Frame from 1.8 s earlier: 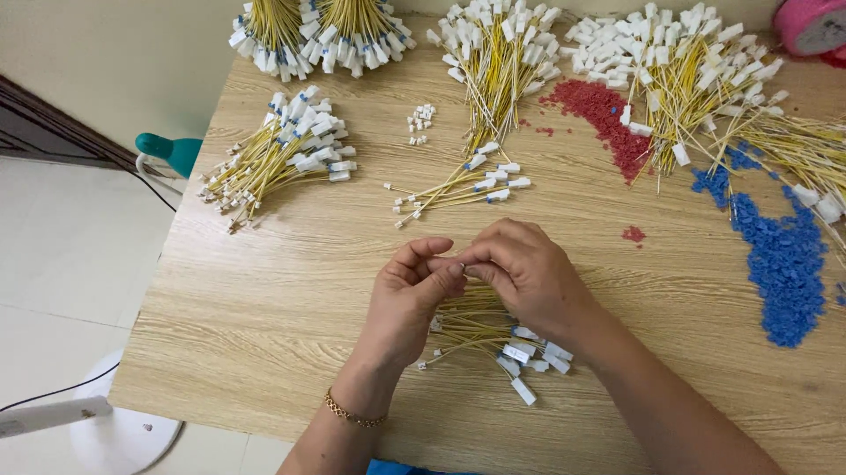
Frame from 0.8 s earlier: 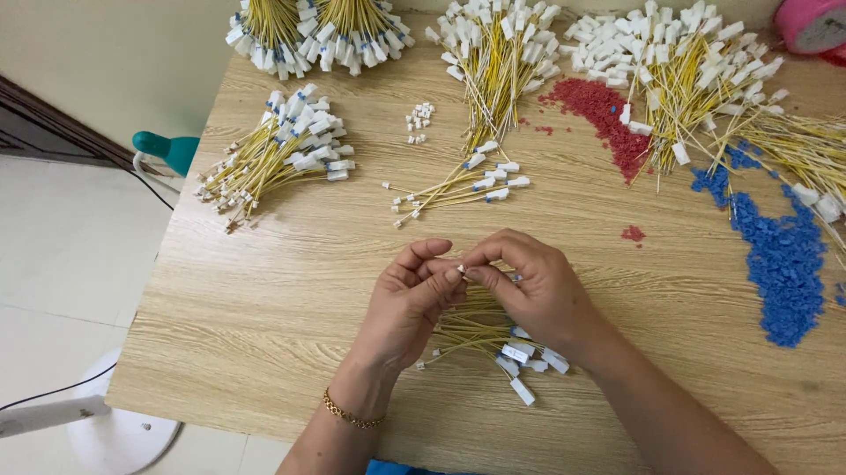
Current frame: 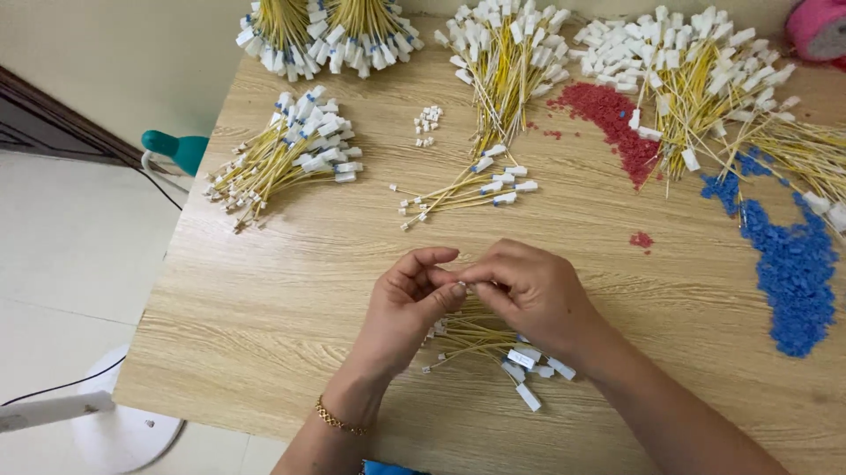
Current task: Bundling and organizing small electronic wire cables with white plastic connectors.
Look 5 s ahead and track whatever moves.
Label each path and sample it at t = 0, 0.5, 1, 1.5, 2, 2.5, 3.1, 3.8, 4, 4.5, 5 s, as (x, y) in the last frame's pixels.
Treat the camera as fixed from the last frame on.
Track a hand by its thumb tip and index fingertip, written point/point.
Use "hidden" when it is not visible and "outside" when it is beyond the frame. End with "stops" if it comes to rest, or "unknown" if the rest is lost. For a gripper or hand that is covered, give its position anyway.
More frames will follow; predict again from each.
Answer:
yellow wire with white connectors: hidden (451, 188) (454, 161) (480, 228) (489, 238) (493, 240) (488, 266) (477, 264) (478, 266) (483, 271) (488, 275)
left hand: (457, 287)/(454, 256) (417, 198)/(412, 195) (423, 200)/(419, 202) (430, 251)/(438, 240) (436, 260)/(442, 248) (444, 259)/(446, 247) (435, 257)/(432, 241) (437, 257)/(434, 242) (439, 261)/(435, 244) (438, 266)/(437, 247) (436, 276)/(433, 249)
right hand: (477, 292)/(467, 277) (630, 237)/(627, 224) (661, 249)/(654, 241) (661, 265)/(666, 259) (681, 259)/(683, 250) (655, 265)/(659, 262) (466, 267)/(461, 257) (461, 257)/(460, 247) (457, 258)/(453, 244) (455, 264)/(456, 258) (459, 272)/(450, 267)

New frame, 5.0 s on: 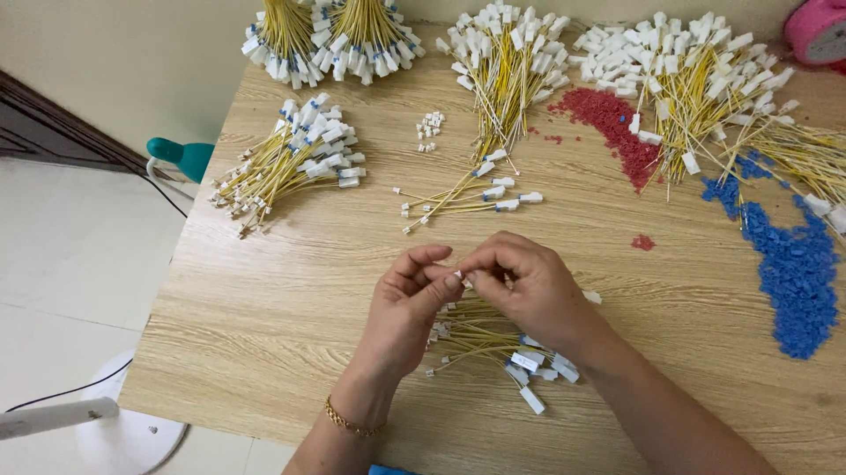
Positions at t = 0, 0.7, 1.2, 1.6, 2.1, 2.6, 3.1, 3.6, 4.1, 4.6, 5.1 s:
yellow wire with white connectors: (459, 186) (454, 187) (452, 201) (475, 235) (481, 244) (499, 262) (496, 257) (495, 269) (501, 271) (506, 277) (508, 294)
left hand: (450, 280)/(446, 253) (427, 219)/(419, 213) (427, 209)/(421, 202) (450, 255)/(451, 245) (452, 262)/(452, 254) (463, 266)/(464, 257) (470, 259)/(473, 249) (460, 258)/(459, 242) (462, 263)/(459, 242) (465, 273)/(461, 244) (469, 298)/(462, 262)
right hand: (474, 277)/(464, 272) (607, 254)/(600, 237) (680, 259)/(684, 250) (693, 269)/(694, 261) (667, 260)/(678, 262) (637, 261)/(627, 252) (542, 261)/(532, 261) (489, 269)/(479, 261) (485, 267)/(481, 253) (483, 278)/(486, 268) (490, 298)/(479, 289)

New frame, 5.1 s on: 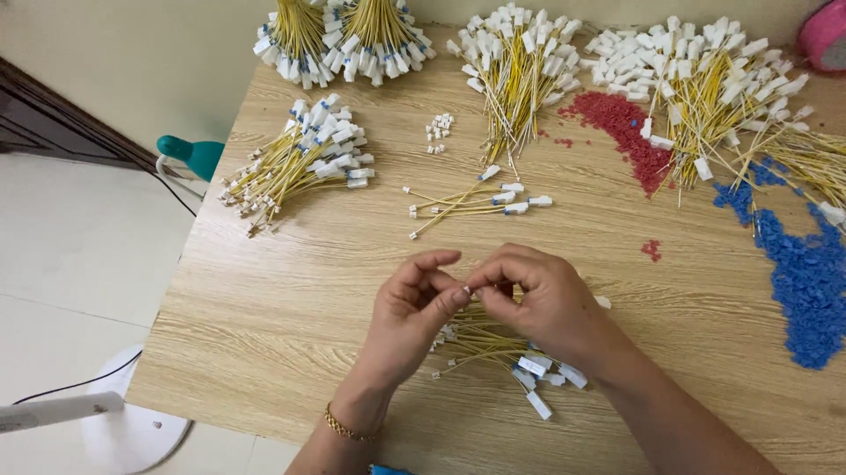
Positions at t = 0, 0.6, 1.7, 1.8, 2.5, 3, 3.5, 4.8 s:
yellow wire with white connectors: (455, 201) (440, 203) (495, 253) (502, 257) (498, 252) (505, 259) (498, 265) hidden
left hand: (462, 295)/(456, 259) (396, 194)/(399, 179) (452, 253)/(453, 241) (457, 255)/(458, 242) (445, 255)/(449, 245) (455, 253)/(453, 238) (460, 258)/(455, 237) (428, 262)/(426, 237)
right hand: (483, 295)/(472, 286) (600, 246)/(591, 234) (674, 278)/(674, 273) (676, 279)/(679, 276) (654, 265)/(659, 259) (488, 260)/(479, 249) (478, 254)/(476, 246) (475, 280)/(465, 267)

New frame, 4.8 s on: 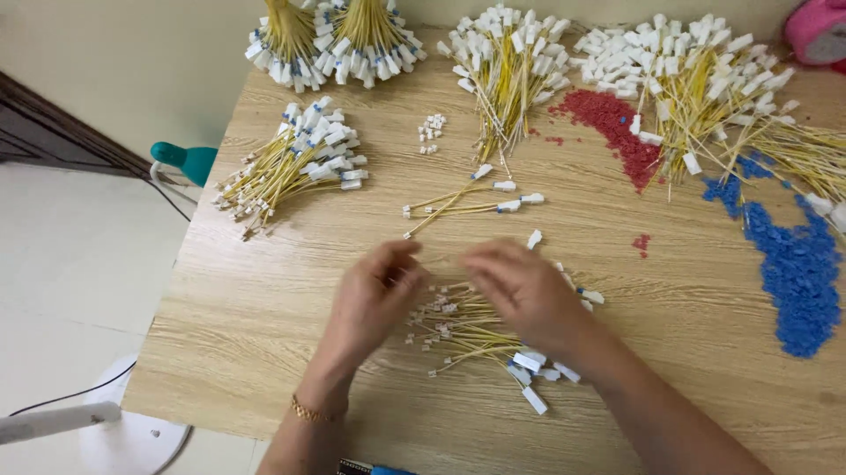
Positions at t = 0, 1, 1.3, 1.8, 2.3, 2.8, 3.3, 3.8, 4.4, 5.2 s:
yellow wire with white connectors: (447, 205) (446, 219) (443, 222) (456, 244) (479, 263) (478, 268) (484, 279) (484, 285) (459, 250) (459, 250)
left hand: (420, 274)/(416, 249) (419, 245)/(419, 234) (418, 245)/(416, 239) (397, 249)/(399, 242) (430, 260)/(433, 245) (436, 264)/(432, 241) (441, 272)/(437, 243) (443, 288)/(440, 257) (403, 240)/(400, 233) (394, 206)/(390, 204)
right hand: (467, 290)/(457, 278) (657, 273)/(665, 269) (645, 275)/(651, 270) (602, 255)/(607, 252) (456, 270)/(445, 259) (454, 261)/(451, 248) (456, 275)/(456, 264) (459, 283)/(452, 276) (618, 248)/(630, 243) (583, 235)/(572, 230)

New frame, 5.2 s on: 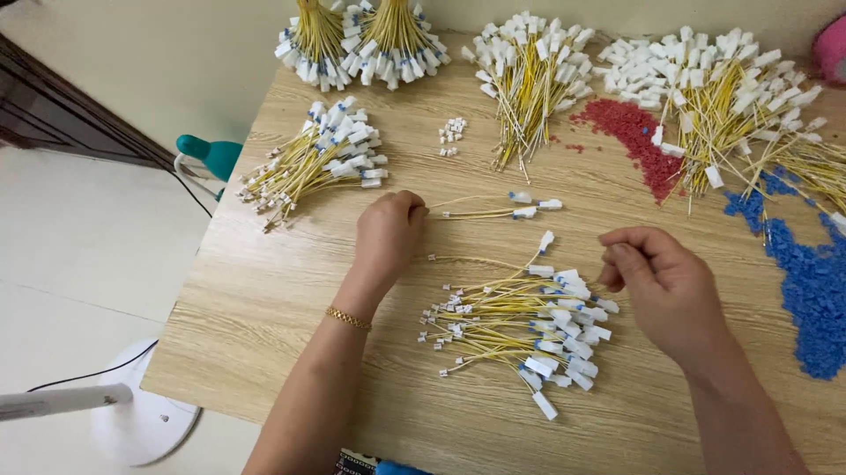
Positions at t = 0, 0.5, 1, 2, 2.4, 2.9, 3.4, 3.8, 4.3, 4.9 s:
yellow wire with white connectors: (469, 198) (487, 232) (503, 268) (513, 280) (503, 292) hidden hidden hidden hidden hidden
yellow wire with white connectors: (476, 216) (476, 216) (476, 216) (476, 216) (476, 216) (476, 216) (474, 210) (486, 234) (513, 224) (519, 253)
left hand: (422, 210)/(418, 208) (446, 239)/(457, 237) (456, 245)/(457, 238) (460, 265)/(457, 248) (463, 285)/(468, 272) (424, 226)/(414, 208) (430, 225)/(425, 226) (447, 237)/(448, 226) (462, 237)/(466, 230) (473, 248)/(472, 231)
right hand: (616, 251)/(605, 245) (504, 255)/(495, 244) (486, 262)/(482, 251) (489, 280)/(480, 270) (481, 300)/(477, 284) (686, 257)/(672, 246) (678, 272)/(680, 263) (672, 272)/(676, 269) (575, 258)/(564, 248) (504, 251)/(499, 236)

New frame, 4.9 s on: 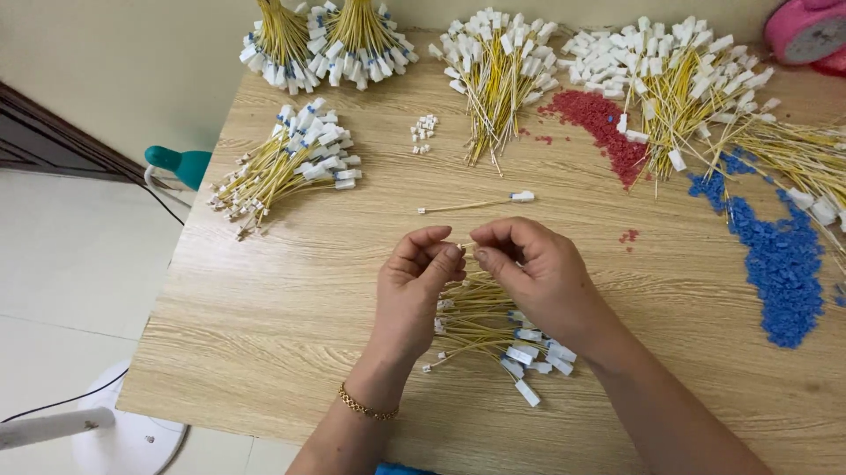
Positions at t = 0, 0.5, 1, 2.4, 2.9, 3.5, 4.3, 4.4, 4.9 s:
yellow wire with white connectors: (472, 205) (472, 205) (472, 205) (469, 206) (471, 199) (499, 251) (506, 260) stops
left hand: (452, 253)/(451, 236) (459, 258)/(454, 234) (462, 266)/(459, 235) (430, 215)/(423, 199) (428, 212)/(426, 214) (453, 244)/(458, 232) (467, 258)/(463, 228) stops
right hand: (483, 255)/(477, 240) (479, 257)/(479, 248) (478, 266)/(476, 259) (627, 248)/(632, 242) (595, 242)/(597, 233) (484, 249)/(480, 239) (480, 265)/(478, 253) stops

